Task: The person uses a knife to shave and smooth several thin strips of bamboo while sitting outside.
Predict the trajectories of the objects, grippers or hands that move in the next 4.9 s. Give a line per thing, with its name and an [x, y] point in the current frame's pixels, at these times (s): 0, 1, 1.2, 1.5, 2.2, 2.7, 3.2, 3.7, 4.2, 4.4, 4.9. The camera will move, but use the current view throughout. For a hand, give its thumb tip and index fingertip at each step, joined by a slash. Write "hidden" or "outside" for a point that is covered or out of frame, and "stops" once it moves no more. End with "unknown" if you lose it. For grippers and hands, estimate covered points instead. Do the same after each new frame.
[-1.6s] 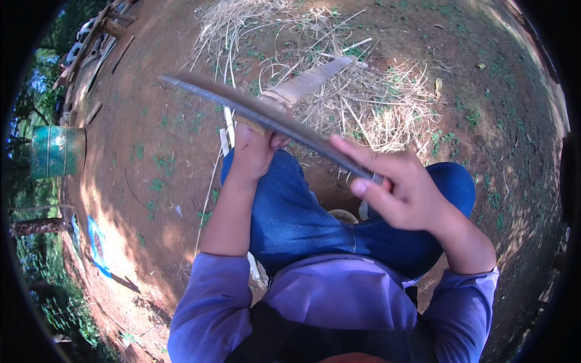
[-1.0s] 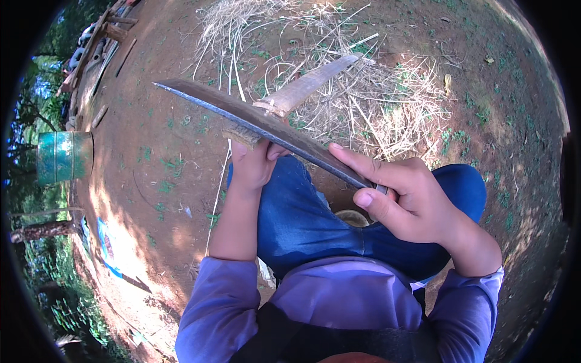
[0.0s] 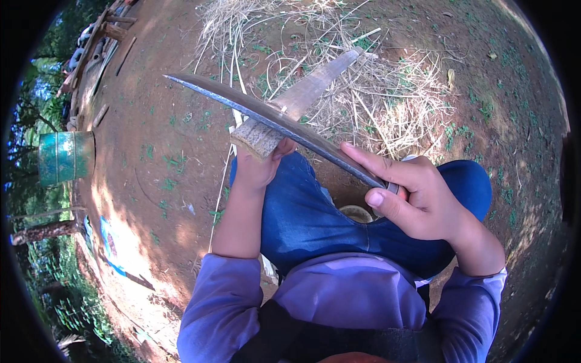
large knife with red handle: [313, 142] [308, 168] [318, 128] [293, 189] [295, 165] [297, 145] [281, 175] [293, 173] [291, 168] [302, 153] [312, 146]
long flat bamboo strip: [309, 89] [316, 95] [308, 89] [310, 93] [313, 97] [307, 97] [311, 105] [320, 109] [308, 106] [305, 108] [313, 109]
left hand: [273, 124]/[279, 125] [283, 133]/[285, 130] [276, 129]/[284, 125] [270, 127]/[276, 135] [281, 132]/[286, 139] [250, 141]/[272, 109] [274, 142]/[297, 135] [275, 143]/[307, 138] [254, 159]/[298, 131] [245, 153]/[293, 145] [247, 161]/[297, 138]
right hand: [367, 203]/[345, 150] [374, 203]/[354, 156] [371, 173]/[354, 134] [359, 229]/[340, 182] [365, 202]/[347, 159] [366, 196]/[346, 160] [354, 221]/[338, 179] [363, 205]/[353, 163] [357, 217]/[341, 158] [357, 218]/[337, 165] [360, 221]/[341, 168]

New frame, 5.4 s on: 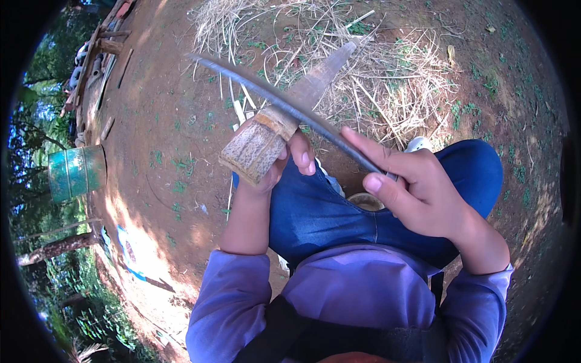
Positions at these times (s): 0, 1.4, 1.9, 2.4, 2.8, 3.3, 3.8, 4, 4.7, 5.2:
large knife with red handle: [318, 125] [297, 162] [382, 84] [438, 23] [421, 38] [402, 59] [477, 26] [491, 31] [458, 30] [355, 82]
long flat bamboo strip: [309, 90] [294, 85] [303, 71] outside outside outside outside [404, 7] outside [274, 30]
left hand: [260, 155]/[287, 145] [249, 136]/[286, 129] [242, 117]/[267, 126] outside unknown
right hand: [366, 196]/[347, 141] [375, 210]/[344, 155] [392, 105]/[381, 85] [437, 28]/[426, 34] [412, 46]/[408, 48] [395, 67]/[398, 78] [450, 12]/[447, 19] [460, 12]/[460, 21] [421, 28]/[418, 17] [351, 102]/[353, 104]

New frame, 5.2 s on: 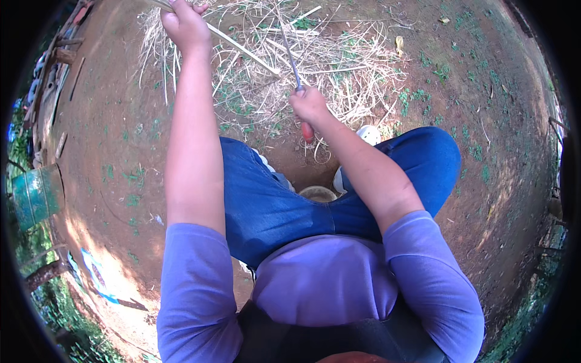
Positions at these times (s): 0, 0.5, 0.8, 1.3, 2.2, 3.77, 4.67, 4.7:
large knife with red handle: [296, 77] [276, 94] [272, 88] [282, 100] [284, 106] [285, 96] [250, 81] [265, 88]
long flat bamboo strip: [213, 30] [208, 35] [225, 37] [210, 35] [201, 38] [193, 37] [208, 37] [208, 35]
left hand: [168, 3]/[180, 3] [155, 11]/[171, 10] outside [166, 3]/outside [158, 6]/[171, 9] [142, 20]/[159, 13] [156, 14]/[168, 6] [150, 17]/[168, 6]
right hand: [292, 97]/[294, 99] [270, 109]/[272, 111] [276, 108]/[278, 107] [274, 119]/[277, 120] [279, 122]/[281, 125] [279, 121]/[283, 122] [258, 93]/[262, 106] [269, 99]/[274, 111]

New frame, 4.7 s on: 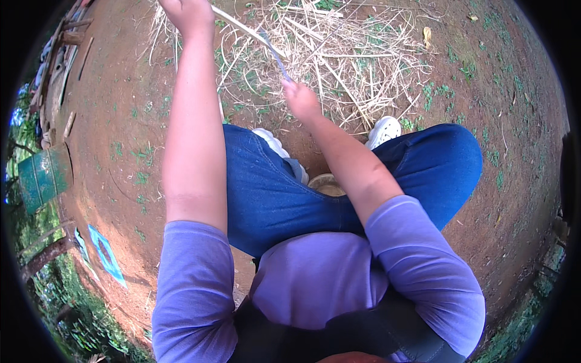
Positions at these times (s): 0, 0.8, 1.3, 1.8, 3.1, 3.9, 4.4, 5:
large knife with red handle: [282, 70] [244, 66] [285, 79] [299, 87] [258, 68] [288, 77] [286, 76] [276, 80]
long flat bamboo strip: [221, 14] [191, 28] [193, 23] [190, 26] [192, 31] [212, 20] [196, 26] [190, 32]
left hand: outside [128, 18]/[154, 11] [133, 9]/[155, 7] [128, 16]/[154, 12] [128, 13]/[152, 22] outside/[162, 10] outside/[153, 12] [145, 12]/[141, 19]
right hand: [286, 81]/[291, 94] [247, 84]/[256, 94] [281, 83]/[285, 102] [299, 92]/[302, 108] [259, 80]/[267, 96] [283, 87]/[292, 101] [285, 85]/[288, 103] [280, 88]/[285, 105]

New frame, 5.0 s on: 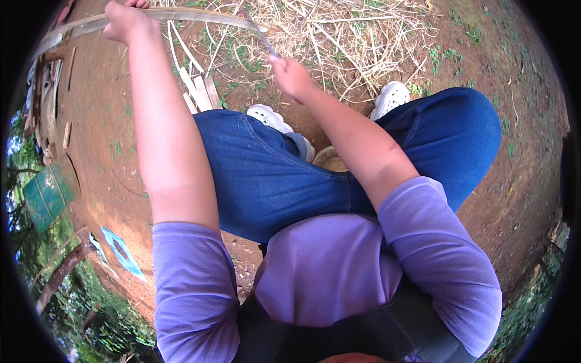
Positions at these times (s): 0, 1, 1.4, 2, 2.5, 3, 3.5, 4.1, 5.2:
large knife with red handle: [271, 50] [297, 51] [258, 39] [295, 50] [290, 47] [265, 38] [281, 40] [265, 40] [263, 35]
long flat bamboo strip: [170, 14] [180, 7] [186, 15] [168, 12] [215, 7] [225, 12] [236, 17] stops
left hand: [118, 4]/[115, 13] [117, 11]/[127, 13] [113, 2]/[127, 2] [91, 18]/[109, 8] outside outside [97, 3]/[113, 0] [92, 8]/[112, 5] [97, 2]/[115, 2]
right hand: [277, 58]/[284, 76] [296, 59]/[294, 80] [266, 53]/[275, 71] [297, 56]/[297, 76] [295, 54]/[297, 75] [276, 49]/[280, 72] [283, 49]/[288, 70] [266, 48]/[277, 70] [269, 46]/[277, 67]

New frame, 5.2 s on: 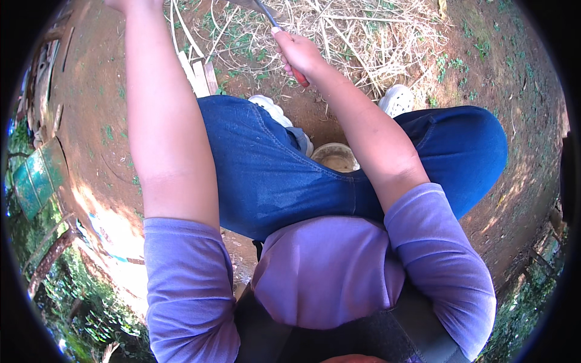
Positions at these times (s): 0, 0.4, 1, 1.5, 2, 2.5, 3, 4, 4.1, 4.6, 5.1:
large knife with red handle: [273, 23] [289, 27] [306, 47] [280, 25] [307, 44] [292, 31] [298, 32] [305, 39] [293, 32] [311, 30] [316, 44]
long flat bamboo strip: [245, 3] outside outside [245, 6] [258, 5] [270, 16] [260, 7] outside [243, 4] outside outside
right hand: [279, 35]/[284, 57] [291, 34]/[296, 55] [299, 47]/[304, 68] [280, 37]/[287, 58] [299, 46]/[305, 65] [295, 39]/[303, 61] [295, 41]/[303, 60] [298, 47]/[304, 67] [292, 44]/[299, 64] [311, 30]/[308, 53] [314, 56]/[319, 67]

